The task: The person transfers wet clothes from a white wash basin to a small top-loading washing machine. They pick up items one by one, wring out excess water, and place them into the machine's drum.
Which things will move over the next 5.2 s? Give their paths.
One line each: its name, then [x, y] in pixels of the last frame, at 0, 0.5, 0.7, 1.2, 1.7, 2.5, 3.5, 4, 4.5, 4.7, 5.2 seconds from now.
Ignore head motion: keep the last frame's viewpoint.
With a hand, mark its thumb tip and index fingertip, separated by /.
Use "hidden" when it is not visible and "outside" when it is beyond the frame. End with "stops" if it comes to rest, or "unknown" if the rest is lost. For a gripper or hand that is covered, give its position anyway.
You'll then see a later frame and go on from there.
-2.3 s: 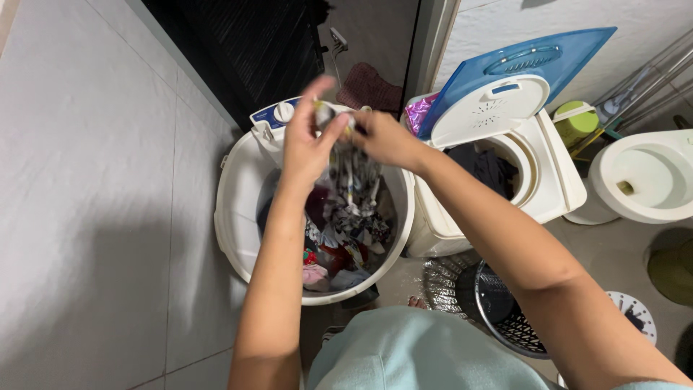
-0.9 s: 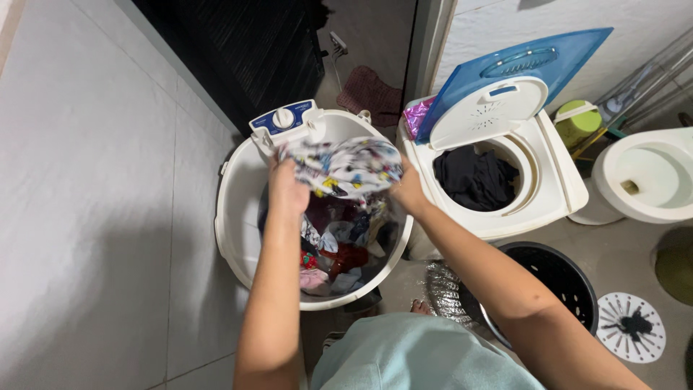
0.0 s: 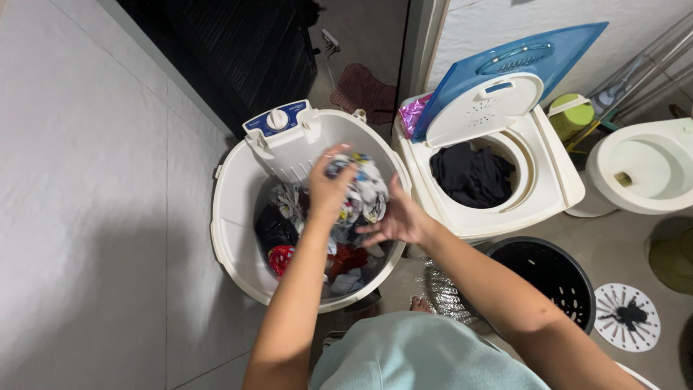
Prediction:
white cartoon-print garment: [361, 190] [348, 188] [343, 188] [325, 220] [329, 225] [452, 153] [540, 153] [524, 156] [572, 122] [563, 132] [591, 136]
left hand: [352, 168]/[346, 151] [321, 161]/[322, 160] [328, 164]/[334, 172] [353, 179]/[354, 187] [358, 184]/[358, 191] [423, 166]/[421, 136] [459, 179]/[456, 160] [559, 117]/[553, 111] [490, 109]/[479, 105] [508, 104]/[507, 105] [564, 137]/[566, 107]
right hand: [390, 185]/[360, 191] [359, 159]/[341, 169] [343, 170]/[340, 170] [328, 236]/[319, 215] [334, 239]/[325, 218] [468, 130]/[471, 101] [623, 108]/[639, 77] [546, 154]/[551, 109] [672, 42]/outside [652, 82]/[658, 85] [656, 81]/[655, 62]

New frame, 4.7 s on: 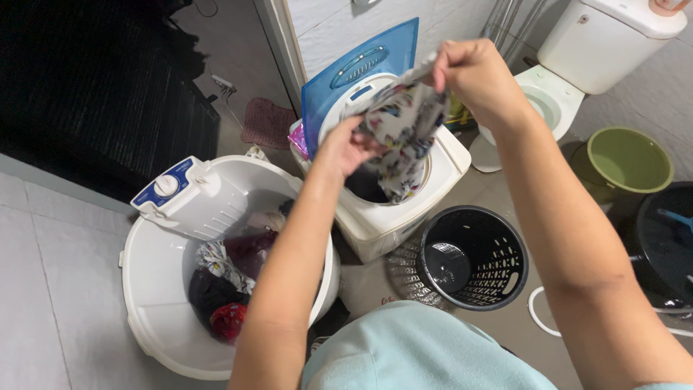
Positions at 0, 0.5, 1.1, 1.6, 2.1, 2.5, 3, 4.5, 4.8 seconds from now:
white cartoon-print garment: [403, 132] [418, 132] [403, 111] [378, 141] [415, 114] [383, 128] [398, 139] [374, 168] [383, 169]
left hand: [361, 118]/[364, 117] [405, 136]/[396, 113] [330, 89]/[320, 76] [397, 74]/[398, 42] [359, 122]/[356, 120] [398, 56]/[401, 53] [378, 161]/[367, 147] [313, 202]/[316, 198] [296, 220]/[302, 217]
right hand: [435, 81]/[436, 85] [435, 81]/[432, 65] [524, 27]/[521, 29] [401, 100]/[393, 66] [445, 15]/[444, 10] [429, 118]/[420, 75] [403, 80]/[399, 76] [388, 151]/[386, 133] [387, 161]/[378, 146]

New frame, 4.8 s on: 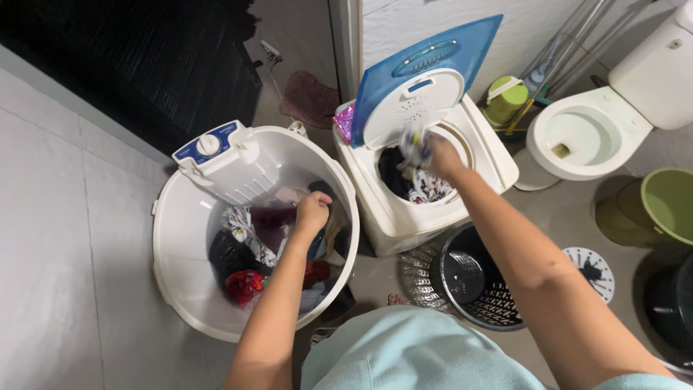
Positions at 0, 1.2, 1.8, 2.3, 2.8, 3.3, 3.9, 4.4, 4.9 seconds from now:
white cartoon-print garment: [422, 168] [402, 171] stops
black shorts: [231, 253] [231, 253] [222, 245] [219, 248] [213, 248] [219, 204] [270, 210] [240, 226] [249, 223]
left hand: [322, 203]/[328, 201] [288, 249]/[278, 243] [271, 234]/[269, 231] [238, 212]/[233, 207] [266, 255]/[243, 223] [281, 185]/[276, 176] [267, 188]/[275, 181] [235, 228]/[255, 223] [248, 200]/[247, 193]
right hand: [427, 161]/[421, 143] [334, 243]/[327, 242] [328, 238]/[323, 239] [270, 251]/[261, 226] [216, 222]/[229, 206] [245, 148]/[257, 146] [309, 232]/[306, 191] [282, 203]/[277, 186] [310, 233]/[309, 187]

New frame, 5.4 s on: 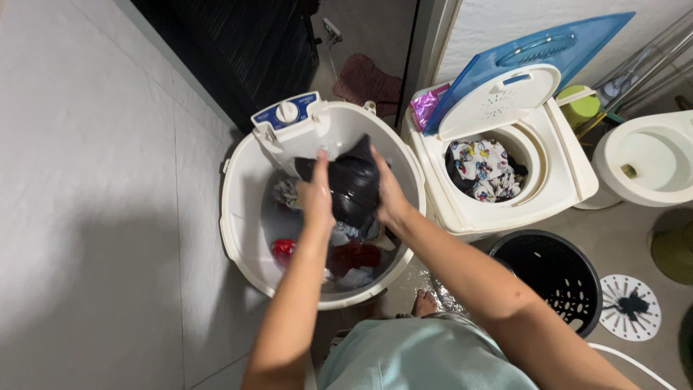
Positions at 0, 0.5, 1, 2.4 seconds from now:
black shorts: [351, 186] [338, 210] [337, 193] [572, 139]
left hand: [325, 157]/[323, 170] [328, 172]/[337, 175] [338, 168]/[341, 175] [524, 113]/[516, 96]
right hand: [375, 154]/[353, 159] [326, 199]/[327, 192] [336, 178]/[342, 176] [685, 87]/outside

